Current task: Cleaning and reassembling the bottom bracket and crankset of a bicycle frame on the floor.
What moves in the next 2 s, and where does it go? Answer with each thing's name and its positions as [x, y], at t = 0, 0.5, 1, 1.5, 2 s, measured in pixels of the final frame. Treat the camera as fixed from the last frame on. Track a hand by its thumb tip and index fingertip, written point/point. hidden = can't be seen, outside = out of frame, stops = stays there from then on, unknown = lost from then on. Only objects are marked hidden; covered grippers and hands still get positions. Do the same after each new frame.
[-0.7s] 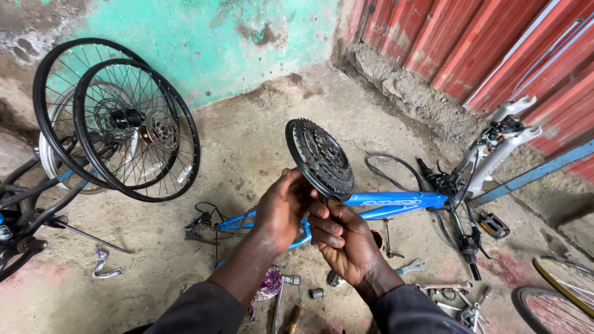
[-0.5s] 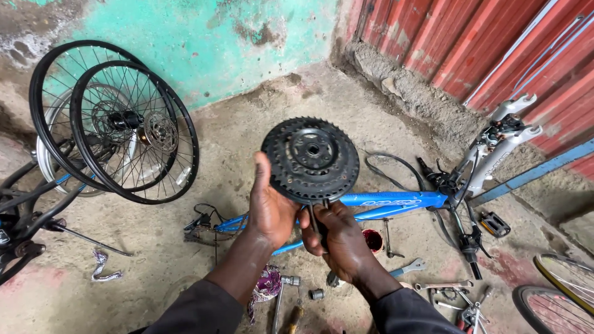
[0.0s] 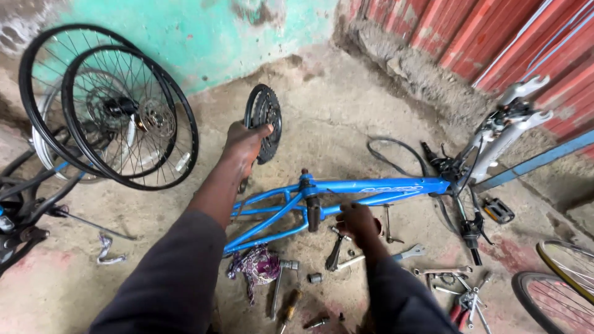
black crankset with chainrings: [263, 124] [277, 153] [297, 165] [301, 169] [302, 171]
dark metal crank arm: [314, 215] [332, 216] [340, 208] stops
left hand: [276, 130]/[270, 130] [279, 158]/[279, 153] [287, 172]/[292, 163] [289, 175]/[292, 167] [291, 180]/[293, 175]
right hand: [343, 212]/[344, 214] [342, 210]/[331, 214] stops

